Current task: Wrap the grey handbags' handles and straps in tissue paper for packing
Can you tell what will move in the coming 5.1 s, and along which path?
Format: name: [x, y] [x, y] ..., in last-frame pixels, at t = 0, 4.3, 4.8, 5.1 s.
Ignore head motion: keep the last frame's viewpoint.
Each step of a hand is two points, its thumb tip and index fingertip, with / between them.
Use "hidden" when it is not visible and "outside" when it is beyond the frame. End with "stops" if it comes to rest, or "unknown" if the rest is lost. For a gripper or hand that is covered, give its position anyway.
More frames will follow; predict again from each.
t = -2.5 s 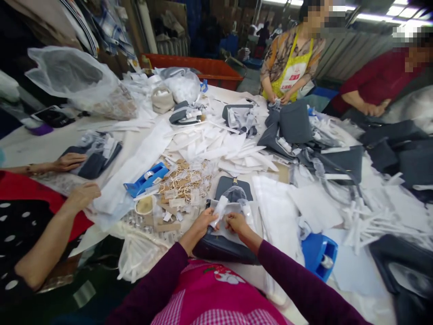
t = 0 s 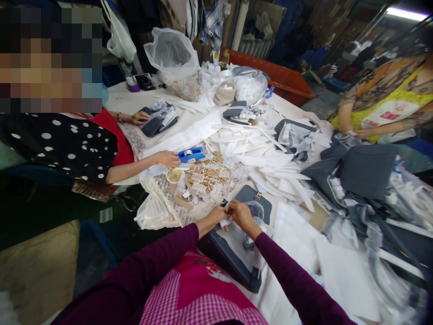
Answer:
right hand: [233, 212]/[229, 214] [235, 225]/[237, 219] [234, 220]/[236, 216] [233, 214]/[233, 212]

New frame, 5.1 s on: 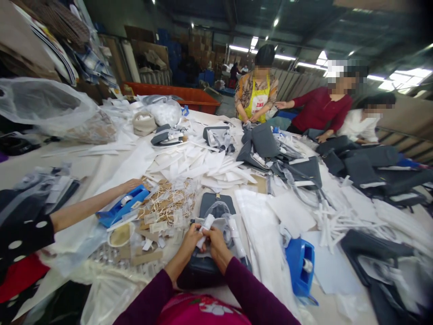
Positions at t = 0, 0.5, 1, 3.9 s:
grey handbag with wrapped handle: [215, 244] [217, 245] [217, 243] [215, 252]
left hand: [205, 232]/[204, 229] [196, 231]/[193, 229] unknown
right hand: [201, 231]/[201, 230] [245, 229]/[242, 223] [240, 233]/[239, 232] [242, 253]/[239, 257]

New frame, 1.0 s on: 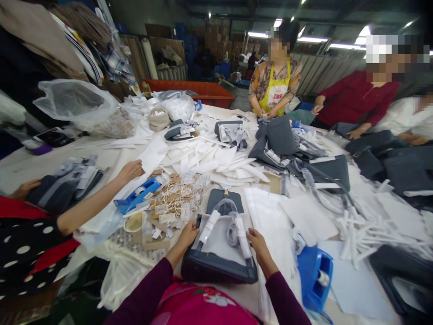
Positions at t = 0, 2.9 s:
grey handbag with wrapped handle: [221, 240] [219, 249]
right hand: [247, 233]/[246, 231] [247, 253]/[244, 256]

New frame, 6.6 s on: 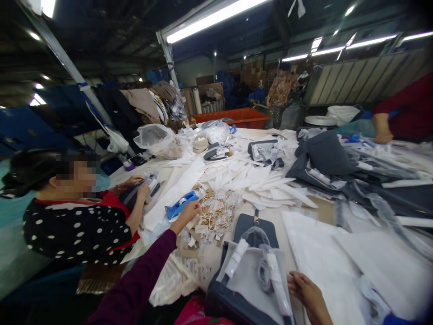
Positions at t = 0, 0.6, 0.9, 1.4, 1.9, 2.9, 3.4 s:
brown hang tag with string: [200, 218] [219, 220] [226, 224] [243, 233] [243, 224] [251, 235] [278, 222]
left hand: [203, 204]/[198, 206] [224, 203]/[222, 208] [228, 202]/[226, 208] [239, 204]/[234, 207] [246, 208]/[237, 211] [250, 204]/[246, 207] [255, 203]/[252, 206]

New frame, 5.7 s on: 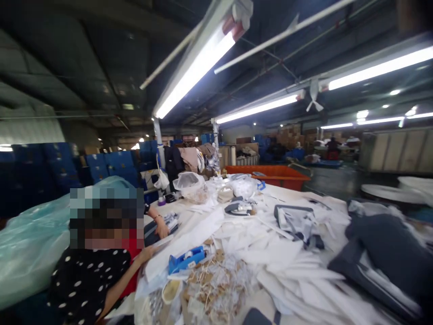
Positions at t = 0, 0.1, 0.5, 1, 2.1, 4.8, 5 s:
grey handbag with wrapped handle: [257, 319] [257, 319] outside outside outside outside outside

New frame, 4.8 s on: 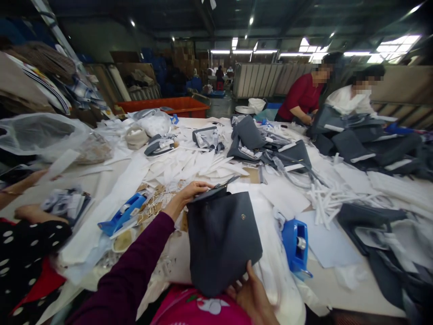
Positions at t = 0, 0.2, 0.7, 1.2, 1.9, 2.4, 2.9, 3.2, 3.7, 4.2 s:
grey handbag with wrapped handle: [223, 239] [219, 233] [224, 223] [221, 227] [217, 241] [221, 244] stops
left hand: [210, 192]/[214, 190] [211, 198]/[214, 197] [208, 214]/[203, 217] [207, 217]/[205, 215] [201, 225]/[204, 221] [216, 231]/[221, 229] [226, 231]/[223, 233] [217, 232]/[217, 234] outside unknown
right hand: [248, 261]/[239, 262] [231, 270]/[232, 270] [255, 243]/[263, 239] [253, 256]/[250, 254] [234, 262]/[226, 239] [228, 236]/[222, 231] [235, 232]/[233, 220] [234, 232]/[233, 221] [231, 234]/[233, 223] [231, 234]/[234, 223]

